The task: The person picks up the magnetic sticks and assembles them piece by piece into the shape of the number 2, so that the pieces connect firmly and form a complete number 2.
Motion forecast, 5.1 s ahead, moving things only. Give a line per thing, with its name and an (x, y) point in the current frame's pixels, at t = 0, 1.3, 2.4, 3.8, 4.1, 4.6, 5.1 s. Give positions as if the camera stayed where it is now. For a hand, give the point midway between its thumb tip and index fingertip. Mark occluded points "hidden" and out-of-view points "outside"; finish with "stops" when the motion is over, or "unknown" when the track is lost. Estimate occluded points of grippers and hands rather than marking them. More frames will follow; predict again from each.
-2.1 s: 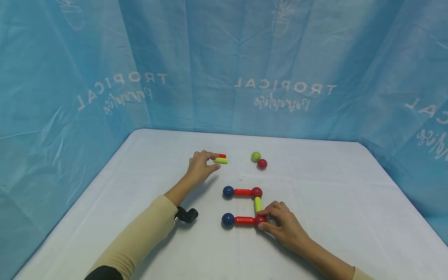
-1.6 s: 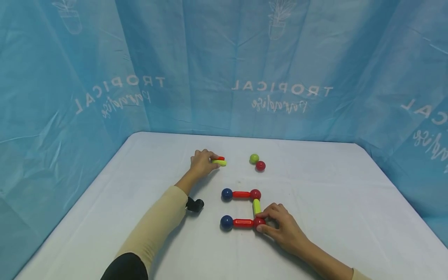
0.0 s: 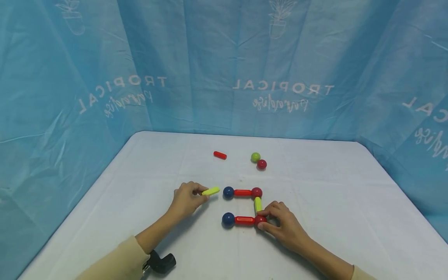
yellow-green magnetic stick: (211, 191) (213, 229) (226, 237) stops
left hand: (205, 194) (205, 229) (221, 238) (226, 217) stops
right hand: (252, 220) (251, 219) (252, 219) (252, 220) (252, 220) (257, 205) (262, 175)

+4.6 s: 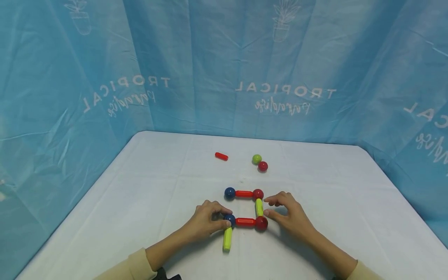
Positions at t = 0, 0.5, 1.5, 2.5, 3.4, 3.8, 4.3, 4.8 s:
yellow-green magnetic stick: (227, 239) (227, 239) (227, 239) (229, 228) (233, 211) stops
red magnetic ball: (263, 166) (263, 166) (263, 167) (262, 204) (233, 231) (233, 226) stops
magnetic stick and ball assembly: (245, 222) (245, 222) (245, 222) (246, 213) (248, 198) stops
left hand: (227, 218) (227, 219) (227, 219) (228, 209) (231, 194) stops
right hand: (258, 207) (263, 177) (257, 166) (255, 204) (226, 230) (226, 225) (228, 219) (231, 164)

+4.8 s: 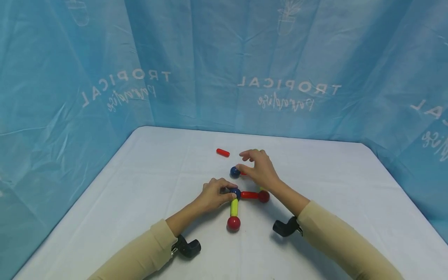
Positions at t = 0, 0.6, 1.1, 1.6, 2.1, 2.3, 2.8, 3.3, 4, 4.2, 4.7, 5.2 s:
red magnetic stick: (223, 152) (223, 152) (223, 152) (222, 152) (221, 150) (221, 146) (240, 170) (254, 217) (250, 226) stops
left hand: (232, 192) (232, 192) (231, 192) (231, 192) (230, 192) (230, 192) (231, 192) (231, 191) (231, 191) (231, 192) (228, 205) (230, 222)
right hand: (233, 161) (220, 143) (219, 147) (221, 153) (220, 152) (221, 149) (240, 170) (253, 216) (249, 225) stops

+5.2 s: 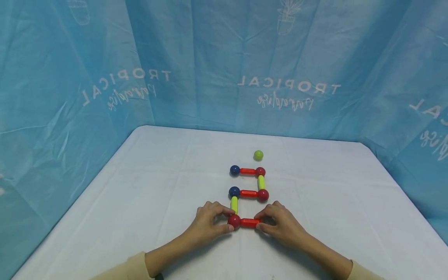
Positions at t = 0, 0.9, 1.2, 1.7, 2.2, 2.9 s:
green magnetic ball: (258, 156) (258, 156) (258, 156) (258, 156) (263, 157) (283, 208)
right hand: (250, 221) (260, 198) (263, 166) (256, 153) (258, 157) (275, 207)

